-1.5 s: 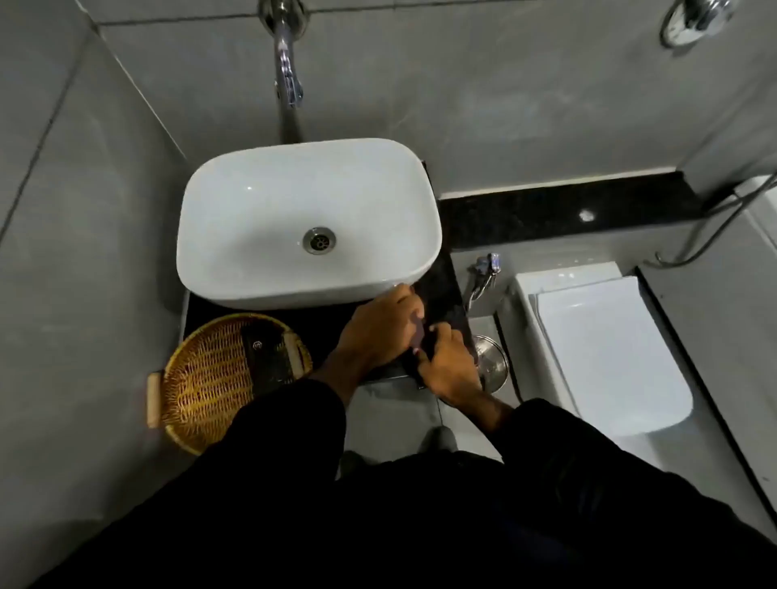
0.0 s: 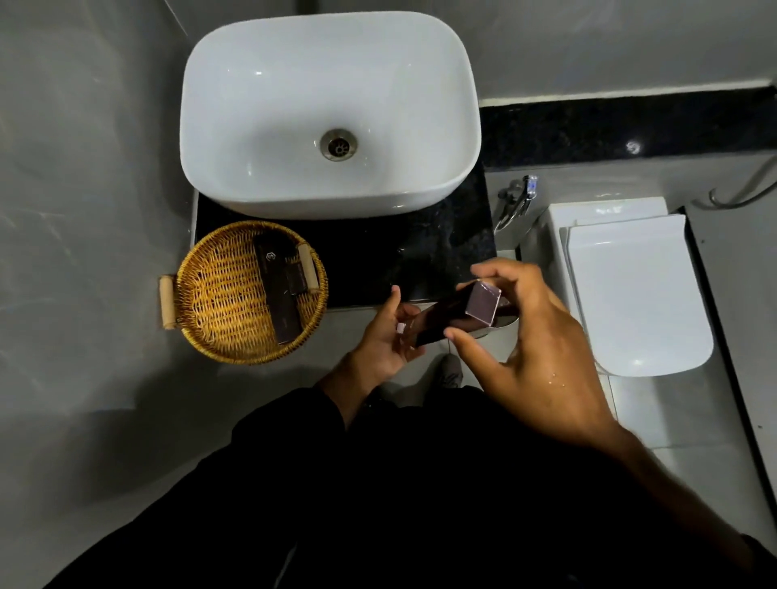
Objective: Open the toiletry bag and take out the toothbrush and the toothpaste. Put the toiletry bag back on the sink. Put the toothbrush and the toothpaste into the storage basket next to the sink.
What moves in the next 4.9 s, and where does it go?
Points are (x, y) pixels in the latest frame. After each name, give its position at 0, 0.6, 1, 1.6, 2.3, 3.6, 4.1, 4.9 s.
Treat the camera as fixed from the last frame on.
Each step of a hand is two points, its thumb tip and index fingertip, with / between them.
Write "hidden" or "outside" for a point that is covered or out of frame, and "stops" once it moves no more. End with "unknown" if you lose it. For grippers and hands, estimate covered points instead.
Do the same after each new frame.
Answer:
long dark brown toiletry box: (452, 313) (495, 271) (527, 293) (517, 272) hidden hidden hidden hidden
white toothbrush: hidden (409, 280) (462, 286) (445, 284) (378, 267) (206, 307) (182, 296) (243, 307)
small toothpaste tube with red cap: hidden (413, 308) (453, 300) (427, 299) (357, 320) (302, 332) (275, 305) (244, 283)
left hand: (397, 286)/(421, 309) (432, 287)/(428, 300) (486, 261)/(471, 281) (440, 254)/(429, 280) (340, 272)/(355, 302) (211, 330)/(202, 328) (174, 288)/(178, 283) (235, 270)/(237, 281)
right hand: (446, 336)/(479, 267) (521, 317)/(591, 253) (503, 340)/(511, 319) (533, 285)/(569, 263) (359, 296)/(359, 272) (320, 352)/(318, 335) (286, 331)/(287, 321) (247, 296)/(248, 297)

